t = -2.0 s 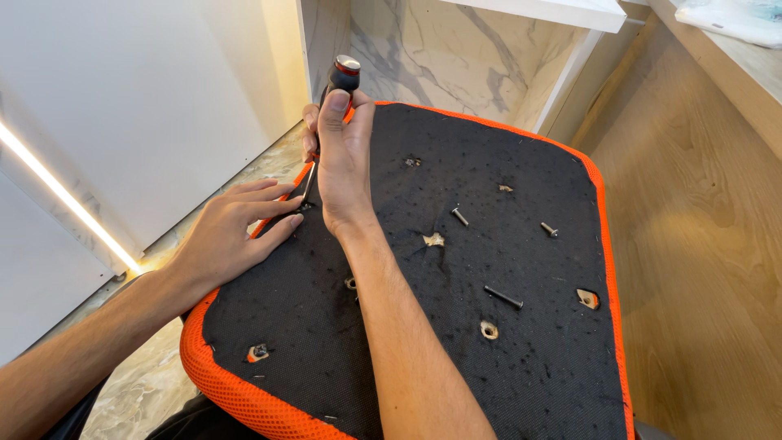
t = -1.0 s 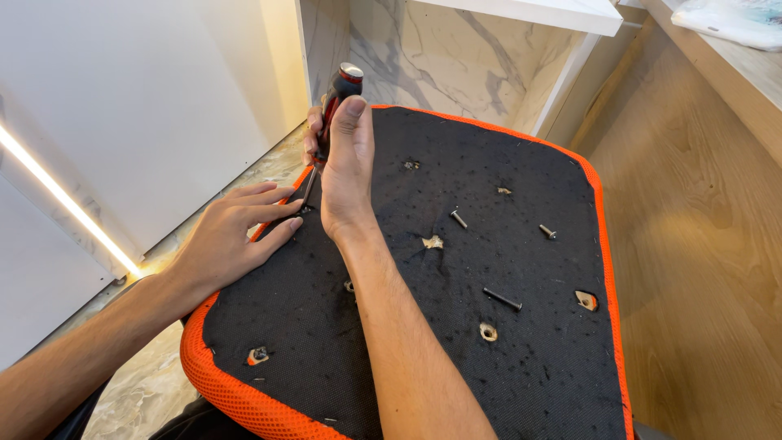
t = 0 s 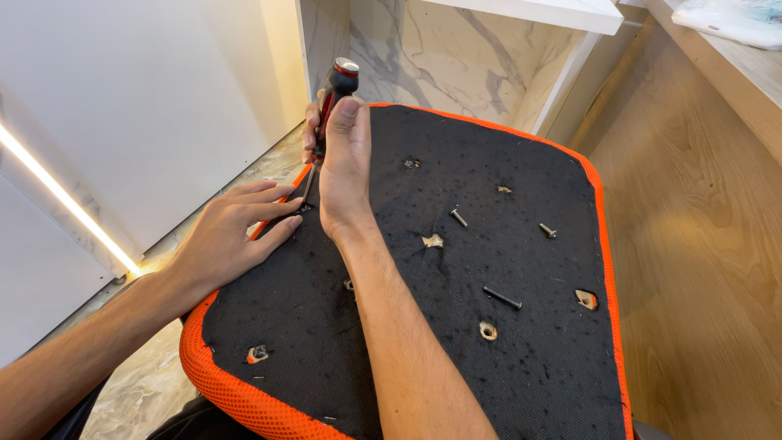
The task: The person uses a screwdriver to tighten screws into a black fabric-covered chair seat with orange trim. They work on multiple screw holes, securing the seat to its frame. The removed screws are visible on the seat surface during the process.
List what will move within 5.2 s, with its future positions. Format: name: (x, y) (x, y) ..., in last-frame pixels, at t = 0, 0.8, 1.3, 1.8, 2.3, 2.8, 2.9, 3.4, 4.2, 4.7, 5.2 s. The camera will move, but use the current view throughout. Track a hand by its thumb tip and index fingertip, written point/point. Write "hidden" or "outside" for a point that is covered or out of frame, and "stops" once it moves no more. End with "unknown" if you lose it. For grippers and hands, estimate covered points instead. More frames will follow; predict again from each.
red and black screwdriver: (328, 112) (334, 114) (327, 115) (321, 95) (331, 113) (316, 100) (320, 97) (327, 110) (330, 112) (339, 122) (346, 122)
right hand: (355, 100)/(322, 110) (368, 98)/(325, 103) (356, 100)/(324, 106) (326, 99)/(319, 95) (361, 96)/(330, 101) (338, 99)/(313, 99) (342, 97)/(307, 107) (353, 99)/(313, 106) (364, 99)/(330, 114) (383, 97)/(325, 105) (398, 101)/(337, 105)

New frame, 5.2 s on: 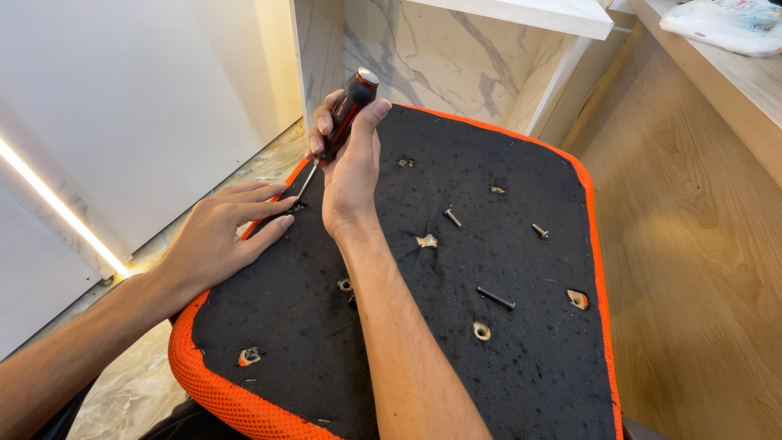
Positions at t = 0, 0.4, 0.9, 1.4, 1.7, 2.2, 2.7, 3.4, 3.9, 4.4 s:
red and black screwdriver: (340, 122) (340, 123) (336, 120) (337, 124) (333, 118) (331, 117) (325, 114) (346, 126) stops
right hand: (392, 101)/(330, 105) (388, 101)/(329, 105) (378, 103)/(331, 99) (387, 101)/(325, 106) (371, 101)/(329, 102) (377, 96)/(320, 102) (378, 83)/(304, 100) (398, 97)/(331, 107) (400, 101)/(332, 107) (391, 101)/(340, 98)

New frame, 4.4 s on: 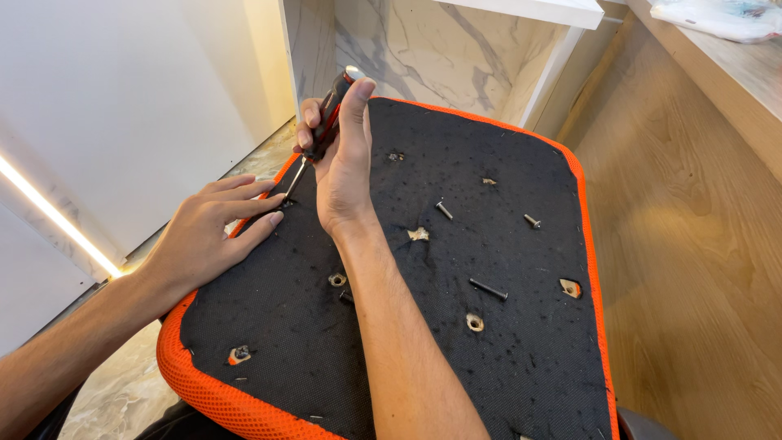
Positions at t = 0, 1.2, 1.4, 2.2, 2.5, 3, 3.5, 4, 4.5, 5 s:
red and black screwdriver: (328, 120) (244, 56) (248, 54) (267, 87) (307, 97) (300, 93) (291, 106) (303, 102) (291, 104) (309, 105)
right hand: (374, 94)/(323, 92) (253, 21)/(242, 92) (259, 24)/(249, 90) (285, 27)/(260, 85) (324, 93)/(295, 97) (311, 102)/(288, 108) (316, 99)/(284, 118) (325, 103)/(281, 120) (321, 101)/(273, 116) (339, 105)/(284, 117)

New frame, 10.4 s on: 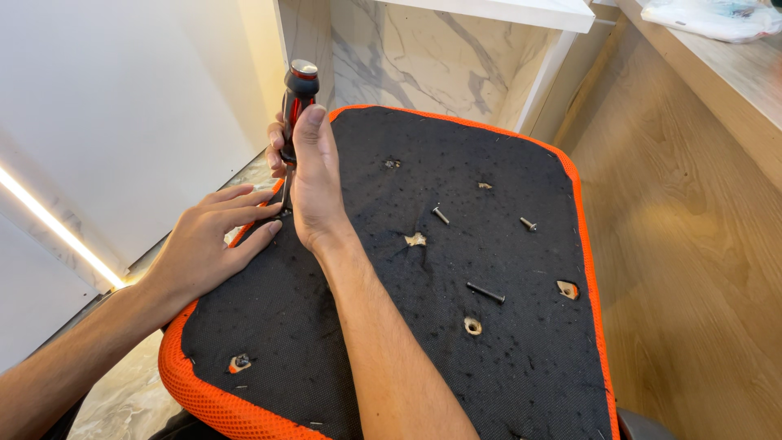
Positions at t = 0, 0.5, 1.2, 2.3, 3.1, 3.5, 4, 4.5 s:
red and black screwdriver: (292, 117) (315, 119) (326, 124) (314, 124) (281, 104) (239, 76) (278, 96) (262, 108)
right hand: (324, 111)/(279, 123) (348, 114)/(300, 120) (364, 114)/(312, 111) (348, 111)/(299, 112) (299, 102)/(264, 97) (254, 79)/(227, 99) (304, 88)/(261, 111) (284, 70)/(251, 120)

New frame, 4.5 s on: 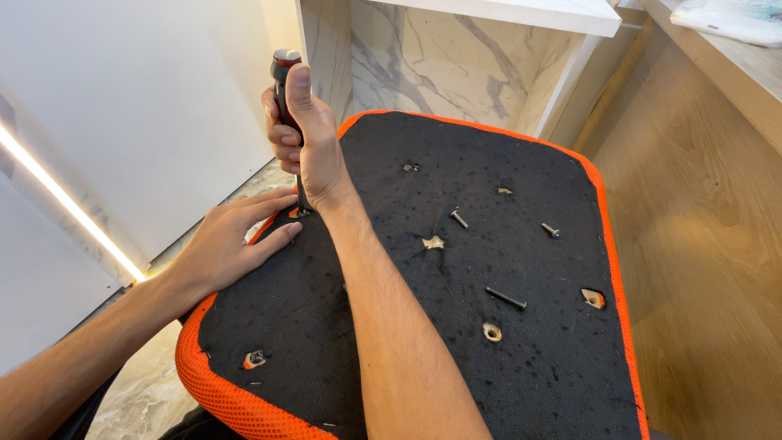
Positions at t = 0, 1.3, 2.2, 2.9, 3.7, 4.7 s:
red and black screwdriver: (286, 108) (319, 106) (342, 122) (360, 138) (357, 133) (347, 130)
right hand: (309, 69)/(274, 119) (330, 118)/(320, 121) (369, 122)/(338, 136) (408, 128)/(348, 130) (394, 121)/(348, 122) (395, 112)/(337, 123)

